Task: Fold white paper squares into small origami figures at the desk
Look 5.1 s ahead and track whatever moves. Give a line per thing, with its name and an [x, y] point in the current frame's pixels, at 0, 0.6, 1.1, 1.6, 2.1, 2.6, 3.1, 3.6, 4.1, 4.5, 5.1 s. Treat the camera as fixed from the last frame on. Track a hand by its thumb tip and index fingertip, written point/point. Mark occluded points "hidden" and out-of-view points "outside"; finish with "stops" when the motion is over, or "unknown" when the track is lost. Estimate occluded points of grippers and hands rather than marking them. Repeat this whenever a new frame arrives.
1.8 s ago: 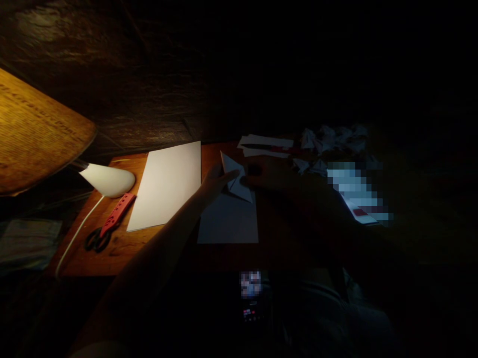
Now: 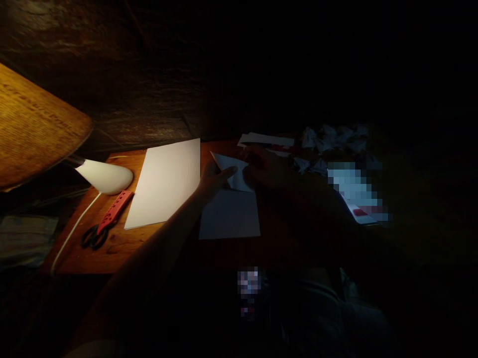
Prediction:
folded white origami paper: [235, 174] [242, 184] [245, 168] [247, 168] [245, 172] [237, 181] [236, 185] [233, 189] [232, 186] [232, 188] [237, 187]
left hand: [239, 167]/[229, 169] [245, 174]/[232, 175] [242, 162]/[233, 176] [243, 163]/[231, 176] [240, 164]/[228, 177] [231, 156]/[217, 172] [229, 155]/[213, 172] [228, 153]/[218, 171] [231, 153]/[219, 172] [238, 157]/[223, 174] [240, 165]/[229, 178]
right hand: [248, 170]/[243, 158] [234, 170]/[248, 173] [246, 154]/[254, 159] [247, 152]/[255, 161] [243, 158]/[253, 164] [233, 171]/[248, 174] [232, 175]/[244, 178] [232, 179]/[244, 182] [231, 177]/[245, 180] [228, 180]/[241, 180] [232, 175]/[242, 175]

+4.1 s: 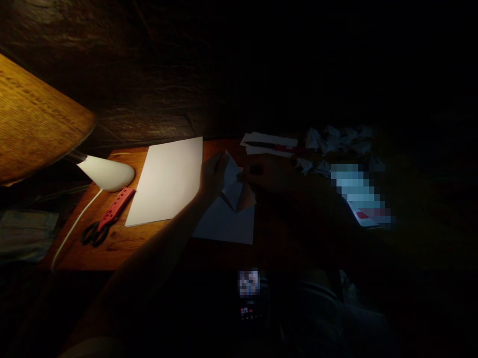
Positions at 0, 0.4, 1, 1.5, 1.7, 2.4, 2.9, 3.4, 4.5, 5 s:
left hand: [235, 153]/[222, 171] [241, 156]/[225, 174] [243, 164]/[231, 178] [245, 166]/[233, 178] [245, 169]/[235, 180] [245, 164]/[236, 174] [245, 173]/[237, 178] [246, 174]/[236, 179] [244, 174]/[233, 179] [244, 174]/[231, 179]
right hand: [233, 176]/[247, 180] [230, 179]/[244, 180] [235, 175]/[244, 175] [239, 164]/[257, 169] [242, 163]/[253, 170] [252, 155]/[261, 163] [238, 171]/[247, 169] [240, 167]/[252, 170] [244, 157]/[260, 166] [248, 149]/[259, 165]

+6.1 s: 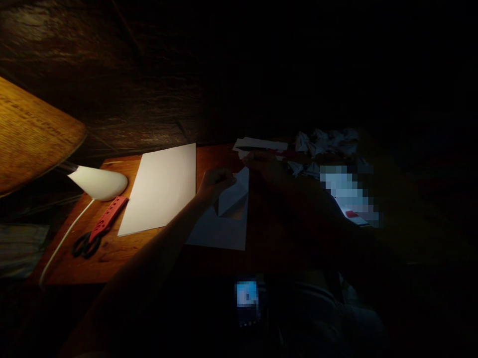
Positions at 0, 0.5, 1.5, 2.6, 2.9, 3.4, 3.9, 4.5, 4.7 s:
folded white origami paper: [234, 194] [234, 189] [235, 179] [237, 173] [237, 174] [238, 176] [235, 187] [234, 193] [235, 194]
left hand: [237, 180]/[224, 185] [233, 174]/[225, 180] [231, 169]/[221, 178] [224, 168]/[220, 177] [224, 172]/[221, 177] [222, 168]/[220, 178] [230, 171]/[216, 180] [229, 172]/[220, 179] [233, 173]/[224, 179]
right hand: [238, 157]/[249, 166] [227, 175]/[239, 176] [231, 172]/[241, 173] [237, 162]/[249, 168] [237, 161]/[250, 168] [235, 168]/[247, 172] [231, 177]/[245, 177] stops

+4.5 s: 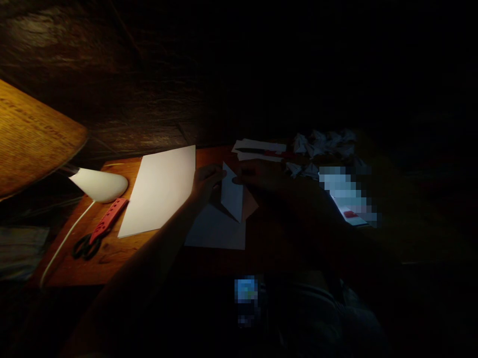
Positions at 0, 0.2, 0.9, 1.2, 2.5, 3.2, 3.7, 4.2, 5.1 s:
folded white origami paper: [233, 194] [235, 195] [235, 199] [235, 199] [239, 189] [240, 188] [241, 185] [240, 183] [245, 185]
left hand: [228, 174]/[219, 180] [232, 175]/[224, 181] [237, 181]/[229, 186] [238, 182]/[229, 187] [234, 178]/[226, 183] stops
right hand: [232, 182]/[241, 181] [232, 181]/[243, 179] [233, 175]/[243, 176] [233, 170]/[244, 175] [240, 165]/[250, 166] [234, 168]/[243, 168] [241, 157]/[247, 164] [245, 149]/[256, 159] [247, 154]/[256, 158]

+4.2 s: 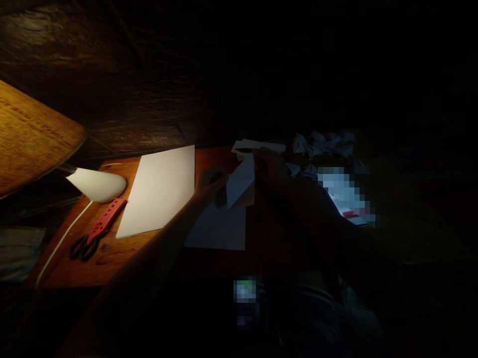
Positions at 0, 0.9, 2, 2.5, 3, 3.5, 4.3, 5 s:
folded white origami paper: [240, 183] [244, 185] [239, 185] [238, 177] [234, 189] [238, 192] [233, 194] [230, 185]
left hand: [229, 178]/[224, 182] [230, 179]/[225, 183] [229, 179]/[224, 181] [227, 176]/[221, 178] [232, 176]/[226, 179] [232, 180]/[227, 183] [234, 178]/[227, 183] [227, 167]/[221, 174]
right hand: [245, 149]/[255, 159] [247, 154]/[255, 158] [248, 155]/[253, 158] [247, 148]/[247, 163] [229, 173]/[241, 175] [236, 167]/[243, 168] [233, 163]/[247, 170] [228, 173]/[239, 176]

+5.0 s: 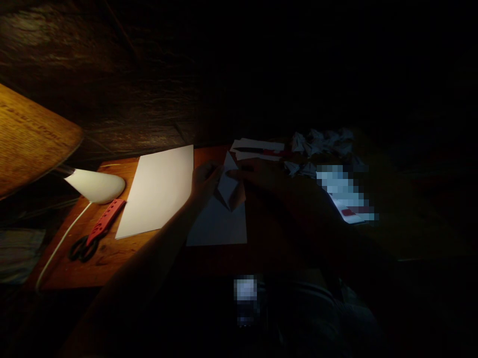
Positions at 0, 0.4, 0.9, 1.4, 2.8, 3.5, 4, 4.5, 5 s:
folded white origami paper: [229, 184] [233, 179] [228, 176] [229, 177] [234, 183] [234, 184] [231, 187] [234, 194] [231, 187]
left hand: [226, 167]/[220, 174] [240, 181]/[226, 160] [225, 163]/[217, 176] [237, 176]/[225, 160] [216, 172]/[220, 167] [232, 174]/[219, 159] [226, 168]/[220, 175] [230, 167]/[219, 183] [216, 159]/[214, 172]
right hand: [226, 172]/[238, 176] [227, 168]/[246, 173] [227, 177]/[234, 173] [226, 171]/[246, 175] [237, 171]/[235, 168] [229, 174]/[236, 169] stops

